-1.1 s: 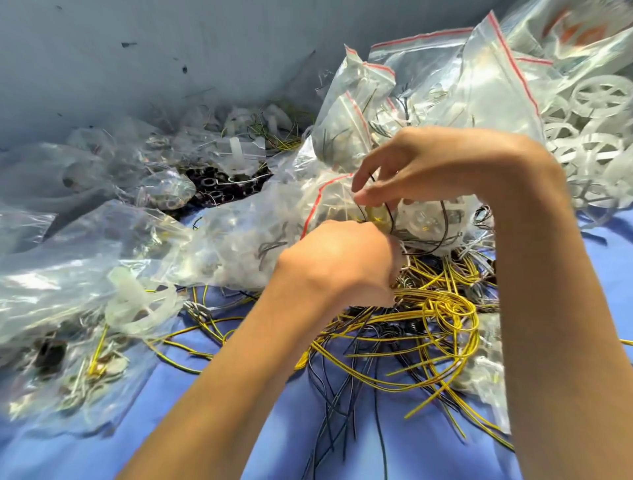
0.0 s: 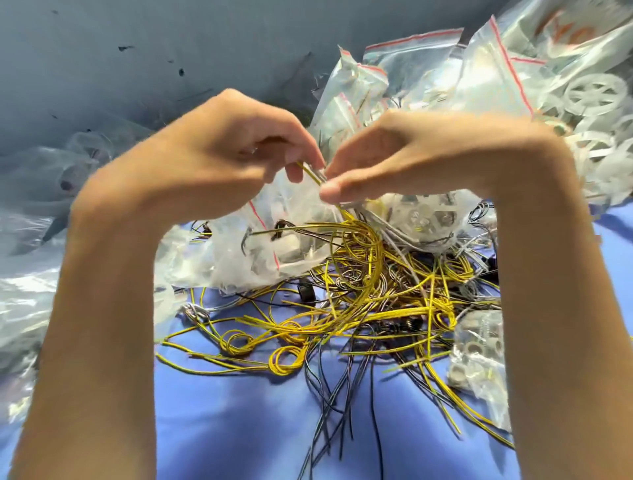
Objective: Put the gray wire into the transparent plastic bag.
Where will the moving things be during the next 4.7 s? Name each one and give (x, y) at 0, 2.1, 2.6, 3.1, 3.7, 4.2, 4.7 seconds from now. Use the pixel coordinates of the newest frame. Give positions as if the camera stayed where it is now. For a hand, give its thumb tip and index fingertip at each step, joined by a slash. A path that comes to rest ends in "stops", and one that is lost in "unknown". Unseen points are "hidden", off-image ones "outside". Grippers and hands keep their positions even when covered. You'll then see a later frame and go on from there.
large clear zip bag with red seal: (269, 242) (269, 242) (269, 242) (269, 242) (253, 246) (254, 237) (254, 238)
gray wire bundle: (358, 210) (326, 153) (350, 169) (352, 156) (322, 186) (294, 214) (291, 233)
left hand: (291, 156)/(330, 175) (329, 165)/(311, 211) (354, 169)/(332, 215) (361, 194)/(336, 212) (288, 172)/(285, 178) (290, 150)/(282, 162) (287, 150)/(275, 162)
right hand: (314, 196)/(326, 202) (322, 111)/(372, 167) (319, 152)/(350, 191) (329, 187)/(319, 177) (320, 225)/(302, 208) (303, 229)/(308, 219) (300, 263)/(282, 221)

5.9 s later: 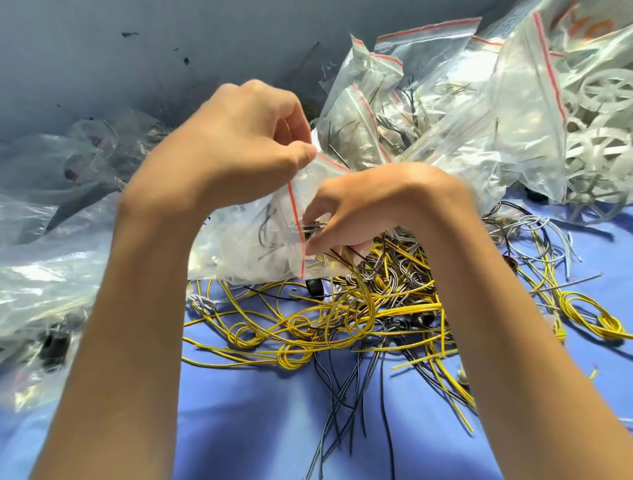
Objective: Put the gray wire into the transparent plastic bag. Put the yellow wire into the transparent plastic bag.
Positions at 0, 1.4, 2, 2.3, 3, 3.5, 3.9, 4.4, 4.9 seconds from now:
large clear zip bag with red seal: (262, 233) (270, 201) (261, 202) (259, 204) (275, 214) (278, 226) (271, 213) (277, 204) (272, 204)
gray wire bundle: (302, 230) (286, 204) (286, 204) (289, 205) (308, 238) (280, 216) (284, 228) (289, 237) (289, 237)
left hand: (312, 144)/(307, 155) (229, 69)/(229, 72) (194, 81)/(193, 87) (205, 80)/(207, 84) (292, 95)/(289, 102) (324, 102)/(321, 108) (306, 75)/(304, 83) (259, 67)/(256, 74) (240, 68)/(237, 74)
right hand: (300, 247)/(313, 242) (335, 230)/(352, 239) (325, 213)/(338, 223) (303, 174)/(307, 170) (310, 225)/(335, 235) (312, 217)/(318, 230) (311, 251)/(305, 231) (320, 151)/(321, 166) (352, 188)/(338, 197)

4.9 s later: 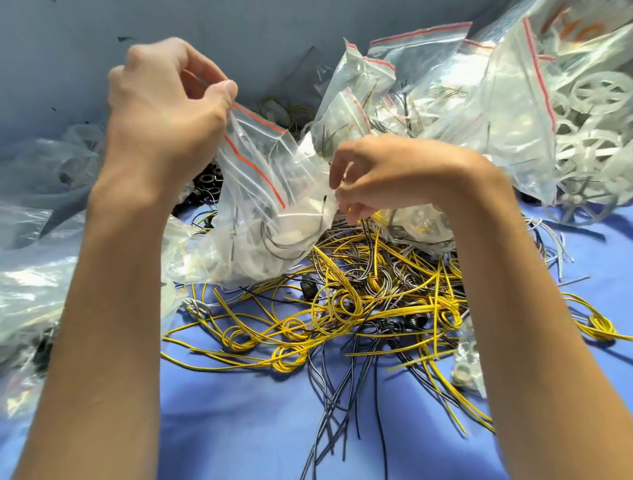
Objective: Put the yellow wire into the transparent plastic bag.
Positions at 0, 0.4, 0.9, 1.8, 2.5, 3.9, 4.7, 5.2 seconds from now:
large clear zip bag with red seal: (265, 208) (261, 205) (259, 204) (263, 205) (266, 204) (273, 208) (274, 209) (279, 212)
looped gray wire: hidden hidden hidden hidden hidden hidden (338, 252) (356, 214)
left hand: (231, 74)/(229, 80) (218, 70)/(216, 75) (217, 66)/(216, 73) (217, 69)/(219, 76) (235, 75)/(233, 81) (253, 81)/(253, 85) (263, 78)/(262, 84) (268, 80)/(266, 84)
right hand: (345, 192)/(331, 200) (343, 279)/(332, 269) (340, 219)/(324, 222) (336, 215)/(326, 208) (339, 159)/(334, 182) (343, 248)/(354, 236) (357, 231)/(336, 237) (352, 201)/(320, 202)

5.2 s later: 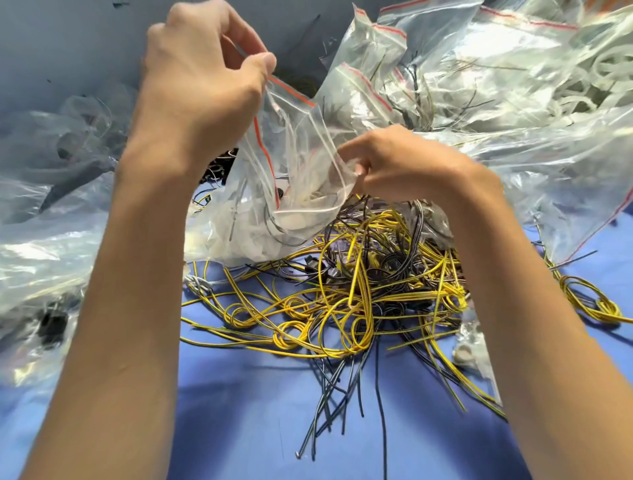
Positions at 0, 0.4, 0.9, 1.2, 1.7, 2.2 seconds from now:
large clear zip bag with red seal: (282, 188) (284, 185) (283, 188) (285, 190) (266, 175) (263, 177)
looped gray wire: (361, 193) (355, 106) (369, 95) (365, 117) (333, 160) (312, 216)
left hand: (272, 42)/(269, 49) (264, 46)/(263, 50) (267, 53)/(267, 61) (275, 61)/(275, 69) (227, 14)/(224, 23) (235, 17)/(233, 27)
right hand: (357, 179)/(324, 180) (357, 68)/(350, 56) (380, 58)/(381, 67) (374, 81)/(377, 95) (347, 180)/(317, 142) (385, 247)/(365, 213)

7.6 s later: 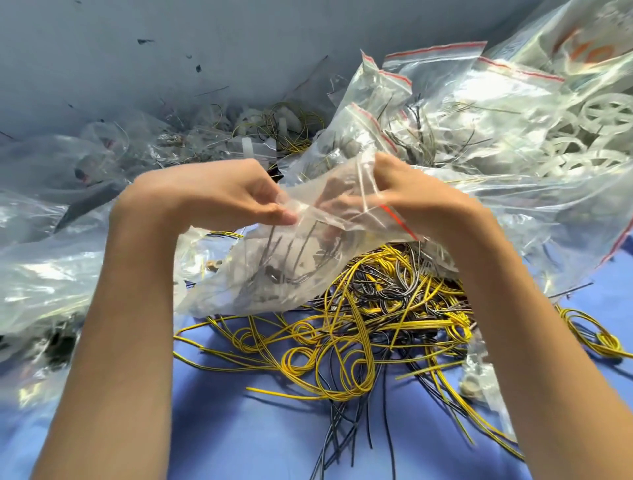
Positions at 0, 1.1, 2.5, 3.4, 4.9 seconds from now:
large clear zip bag with red seal: (292, 252) (288, 233) (289, 234) (296, 258) (283, 269)
looped gray wire: (302, 249) (267, 267) (267, 267) (267, 267) hidden
yellow wire bundle: hidden (396, 265) (421, 175) (389, 116) hidden
left hand: (305, 217)/(298, 231) (248, 227)/(243, 236) (297, 132)/(313, 101) (350, 196)/(354, 184) (330, 149)/(366, 136)
right hand: (326, 212)/(312, 215) (401, 255)/(382, 262) (392, 172)/(412, 183) (339, 142)/(361, 121) unknown

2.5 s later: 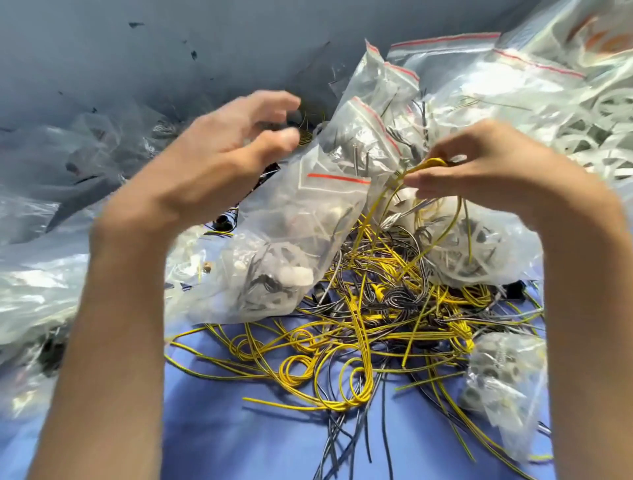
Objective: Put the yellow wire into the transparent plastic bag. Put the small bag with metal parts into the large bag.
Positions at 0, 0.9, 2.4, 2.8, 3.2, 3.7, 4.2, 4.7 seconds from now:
large clear zip bag with red seal: (287, 242) (293, 271) (280, 286) (277, 289) (281, 291) (283, 287) (295, 295) (303, 290)
yellow wire bundle: (425, 178) (394, 121) hidden hidden hidden (250, 320) stops
small bag of metal parts: (504, 384) (504, 384) (504, 384) (504, 384) (504, 384) (503, 390) (492, 228) (369, 153)
left hand: (295, 137)/(312, 101) (350, 207)/(356, 190) (330, 159)/(369, 141) (326, 166)/(368, 150) (343, 184)/(388, 177) (326, 191)/(353, 189) (366, 208)/(383, 200) (360, 189)/(379, 172)
right hand: (395, 177)/(416, 187) (340, 149)/(364, 128) unknown

